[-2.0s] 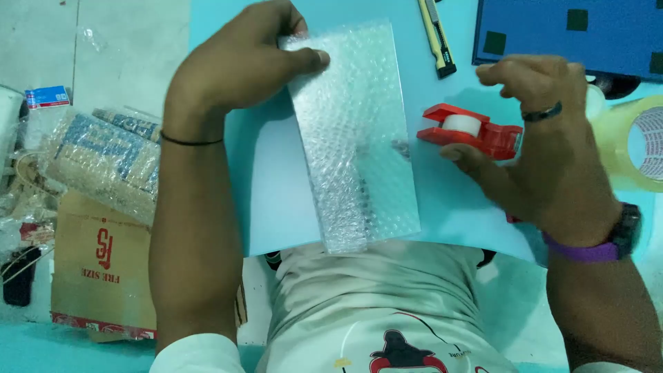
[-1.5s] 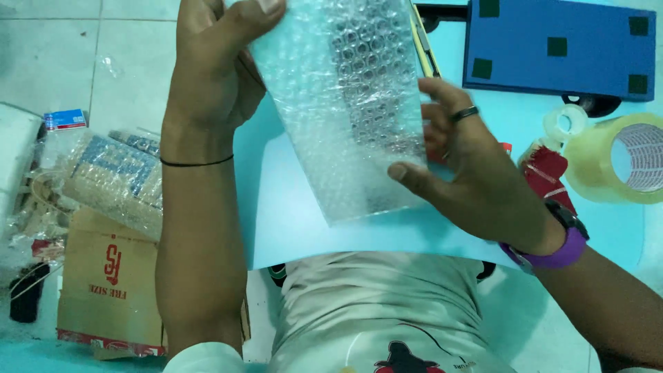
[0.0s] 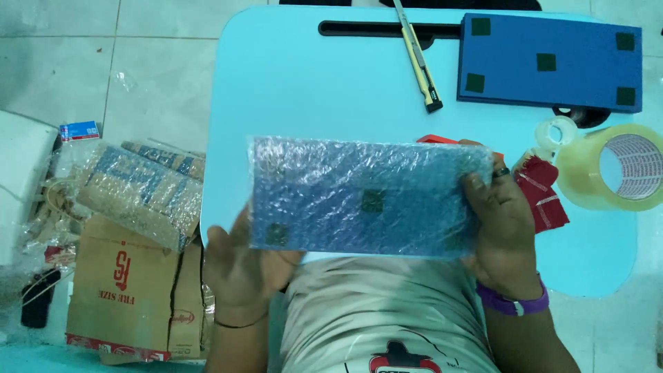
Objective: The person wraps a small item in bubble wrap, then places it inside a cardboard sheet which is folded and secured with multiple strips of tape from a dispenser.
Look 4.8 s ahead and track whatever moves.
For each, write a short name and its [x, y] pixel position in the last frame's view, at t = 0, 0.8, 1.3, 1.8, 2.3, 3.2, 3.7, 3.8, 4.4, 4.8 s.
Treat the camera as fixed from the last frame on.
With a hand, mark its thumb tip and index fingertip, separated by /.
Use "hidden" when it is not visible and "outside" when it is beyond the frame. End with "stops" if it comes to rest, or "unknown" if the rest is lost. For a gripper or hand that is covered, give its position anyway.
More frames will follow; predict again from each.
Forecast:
bubble-wrapped flat rectangular panel: [368, 197] [362, 197] [363, 211] [388, 210] [371, 192] [328, 193] [328, 192] [329, 194] [336, 186] [343, 185]
red tape dispenser: [451, 141] [451, 141] [451, 141] [451, 141] [451, 141] [467, 137] [468, 144] stops
left hand: [227, 226]/[277, 189] [252, 216]/[253, 196] [276, 255]/[237, 185] [360, 217]/[374, 206] [281, 224]/[283, 188] [262, 179]/[242, 150] [329, 211]/[313, 158] [328, 216]/[312, 160] [328, 232]/[308, 166] [355, 220]/[339, 165]
right hand: [466, 171]/[451, 147] [474, 192]/[467, 180] [469, 196]/[453, 183] [449, 243]/[456, 210] [448, 189]/[449, 163] [423, 166]/[433, 134] [349, 241]/[343, 182] [355, 241]/[344, 184] [385, 228]/[369, 183] [362, 235]/[364, 174]

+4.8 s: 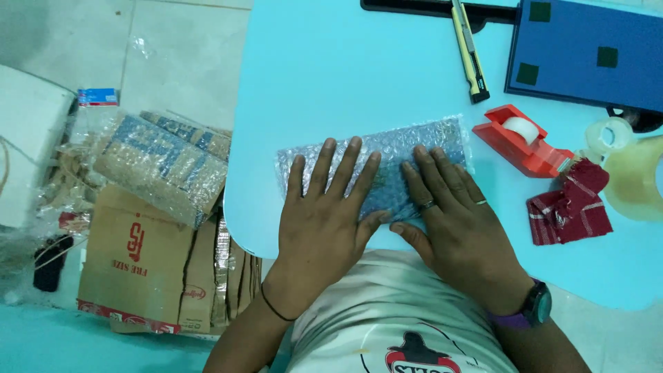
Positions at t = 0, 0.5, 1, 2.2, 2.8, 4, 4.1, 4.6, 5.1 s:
bubble-wrapped flat rectangular panel: [379, 174] [378, 199] [378, 215] [395, 162] [392, 161] [366, 160] [362, 159] [365, 156] [375, 142]
left hand: [388, 212]/[378, 153] [306, 240]/[366, 208] [301, 265]/[320, 229] [355, 256]/[350, 225] [389, 206]/[383, 141] [354, 188]/[329, 134] [349, 188]/[320, 135] [350, 192]/[344, 146] [372, 207]/[361, 158]
right hand: [393, 228]/[404, 164] [397, 269]/[402, 189] [467, 247]/[455, 201] [438, 168]/[445, 129] [401, 225]/[399, 170] [403, 275]/[410, 228] [404, 278]/[416, 229] [380, 246]/[382, 209] [421, 198]/[434, 155]

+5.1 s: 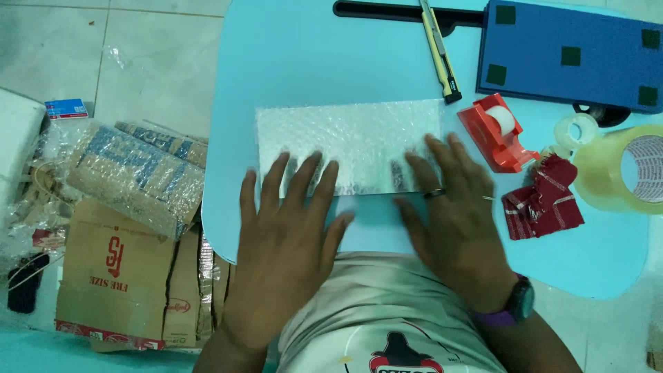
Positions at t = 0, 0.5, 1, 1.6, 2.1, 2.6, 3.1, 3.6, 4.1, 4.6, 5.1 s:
bubble-wrapped flat rectangular panel: [350, 148] [350, 151] [349, 160] [339, 173] [356, 177] [375, 187] [375, 193] [360, 124] [366, 143] [385, 163] [373, 174]
left hand: [349, 213]/[337, 165] [347, 188]/[313, 129] [343, 154]/[315, 103] [325, 189]/[278, 134] [322, 218]/[298, 177] [341, 198]/[331, 195] [358, 191]/[333, 162] [342, 166]/[316, 164] [307, 153]/[281, 187] [275, 167]/[269, 145] [271, 193]/[264, 171]
right hand: [399, 202]/[408, 159] [375, 200]/[399, 132] [357, 158]/[378, 100] [397, 192]/[404, 144] [400, 218]/[409, 178] [401, 203]/[415, 148] [412, 204]/[423, 151] [472, 197]/[484, 156] [440, 224]/[469, 184] [466, 220]/[490, 170] [465, 192]/[484, 144]

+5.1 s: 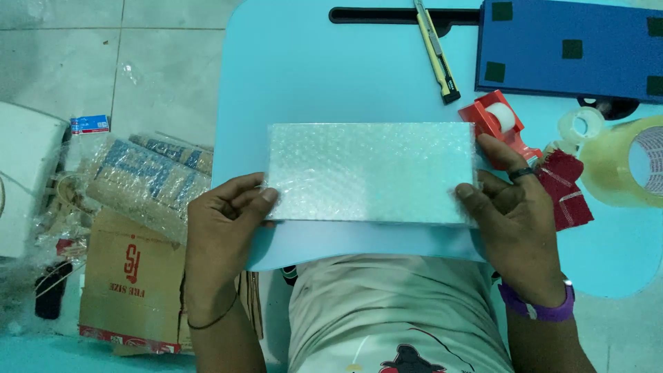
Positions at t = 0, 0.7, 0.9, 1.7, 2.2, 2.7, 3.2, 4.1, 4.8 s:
bubble-wrapped flat rectangular panel: [371, 173] [386, 182] [385, 180] [385, 187] [390, 200] [383, 218] [405, 164] [413, 176] [409, 177]
left hand: [272, 195]/[266, 174] [407, 231]/[402, 179] [389, 236]/[376, 184] [411, 210]/[395, 156] [364, 198]/[341, 150] [337, 213]/[338, 228] [339, 221]/[340, 199] [369, 246]/[363, 209] [354, 229]/[344, 233]
right hand: [463, 188]/[482, 139] [410, 255]/[411, 204] [418, 250]/[420, 198] [417, 271]/[414, 253] [419, 274]/[415, 261] [434, 273]/[433, 216] [424, 228]/[415, 190] [445, 220]/[439, 193] [446, 230]/[442, 209]

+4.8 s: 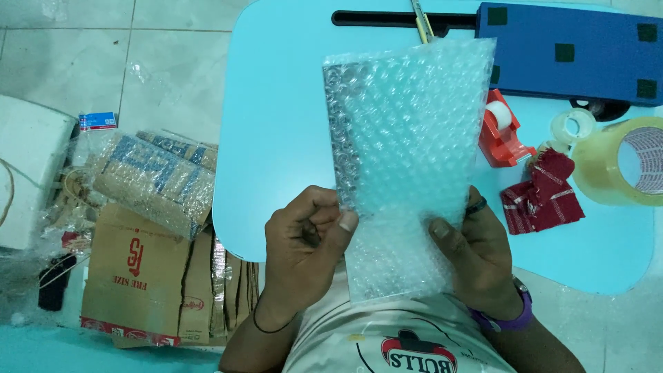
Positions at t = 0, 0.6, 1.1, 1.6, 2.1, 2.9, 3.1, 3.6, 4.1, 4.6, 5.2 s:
bubble-wrapped flat rectangular panel: [404, 171] [382, 172] [365, 170] [368, 169] [365, 167] [344, 152] [344, 158] [347, 155] [350, 155] [341, 153] [328, 150]
left hand: [351, 217]/[342, 222] [339, 195]/[330, 209] [337, 189]/[324, 184] [331, 223]/[340, 219] [354, 198]/[348, 156] [357, 178]/[334, 128] [358, 180]/[334, 128] [350, 175]/[329, 126] [351, 172]/[336, 122] [346, 170]/[328, 120] [319, 182]/[280, 125]
right hand: [439, 223]/[436, 203] [425, 208]/[423, 169] [424, 200]/[419, 166] [404, 210]/[408, 163] [388, 241]/[365, 199] [358, 210]/[366, 147] [361, 212]/[366, 149] [369, 201]/[382, 137] [355, 185]/[360, 125] [344, 178]/[353, 119] [361, 175]/[370, 97]

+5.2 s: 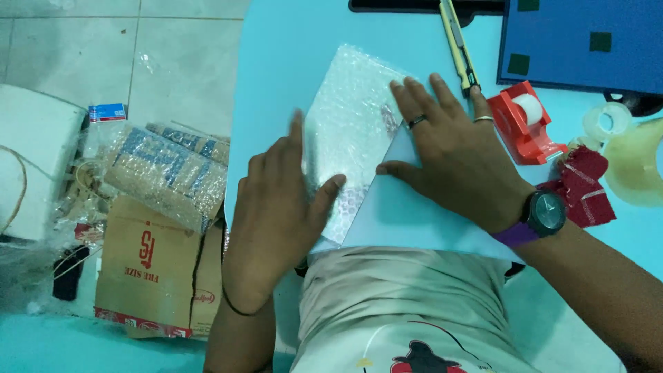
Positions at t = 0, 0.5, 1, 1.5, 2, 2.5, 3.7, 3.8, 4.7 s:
bubble-wrapped flat rectangular panel: [347, 143] [368, 140] [401, 129] [372, 107] [380, 99] [373, 96] [389, 78] [390, 80] [385, 75]
left hand: [338, 176]/[298, 116] [343, 101]/[372, 112] [353, 71]/[340, 38] [335, 52]/[327, 73] [367, 75]/[387, 98] [382, 91]/[422, 93] [357, 51]/[361, 28] [365, 56]/[368, 31] [356, 86]/[375, 55]
right hand: [381, 169]/[393, 86] [419, 127]/[396, 113] [419, 129]/[396, 114] [412, 115]/[413, 86] [413, 115]/[409, 72] [404, 110]/[411, 66] [417, 108]/[428, 77] [420, 103]/[431, 74] [424, 102]/[434, 69]

